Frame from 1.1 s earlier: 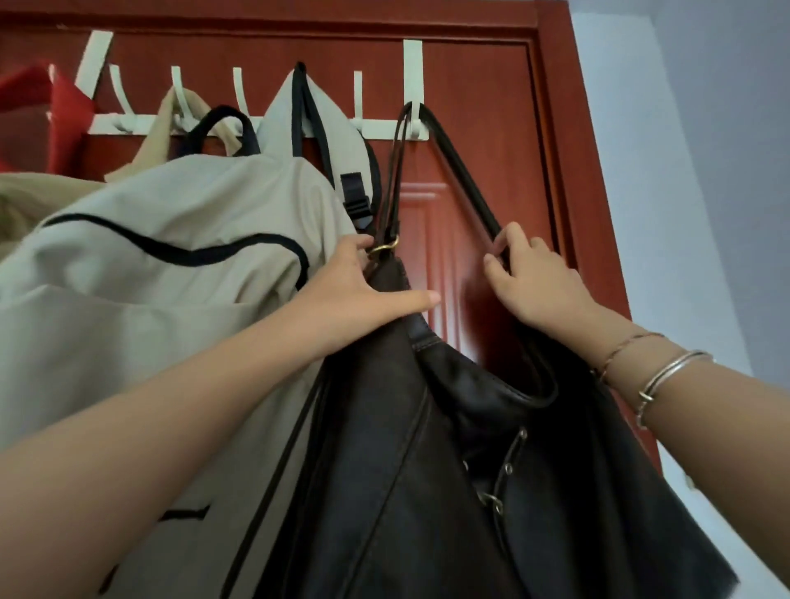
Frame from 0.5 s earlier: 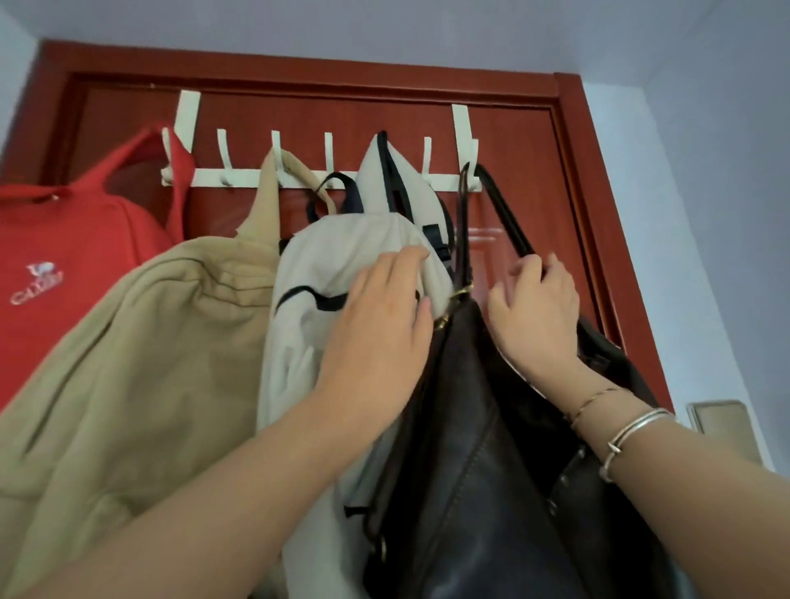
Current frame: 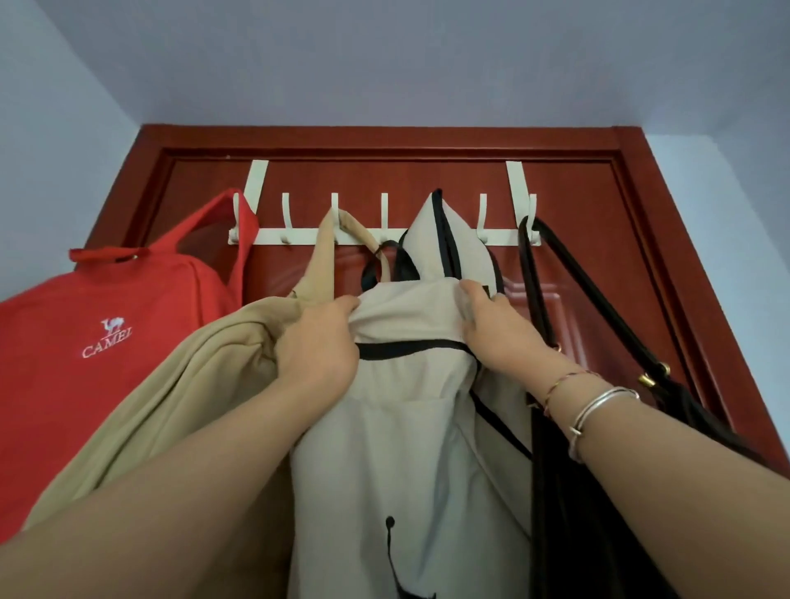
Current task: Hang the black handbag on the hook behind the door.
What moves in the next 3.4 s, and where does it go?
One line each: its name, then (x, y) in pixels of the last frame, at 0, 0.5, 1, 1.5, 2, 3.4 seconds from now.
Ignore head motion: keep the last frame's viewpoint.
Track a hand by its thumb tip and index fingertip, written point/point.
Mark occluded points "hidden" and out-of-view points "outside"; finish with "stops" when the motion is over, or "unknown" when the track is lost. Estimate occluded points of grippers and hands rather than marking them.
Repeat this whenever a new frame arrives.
off-white backpack with black trim: (401, 432) (378, 442) (326, 567) stops
khaki backpack: (197, 408) (197, 408) (127, 578) (130, 565) stops
red Camel backpack: (93, 377) (93, 377) (93, 377) (93, 377) outside outside
left hand: (336, 327)/(355, 294) (327, 317)/(327, 286) (190, 442)/(176, 388) (42, 386)/(32, 381) (10, 382)/(0, 334) outside/(29, 317)
right hand: (470, 320)/(463, 281) (441, 343)/(447, 286) (196, 366)/(213, 341) (159, 320)/(175, 298) (195, 266)/(228, 269) (235, 359)/(255, 308)

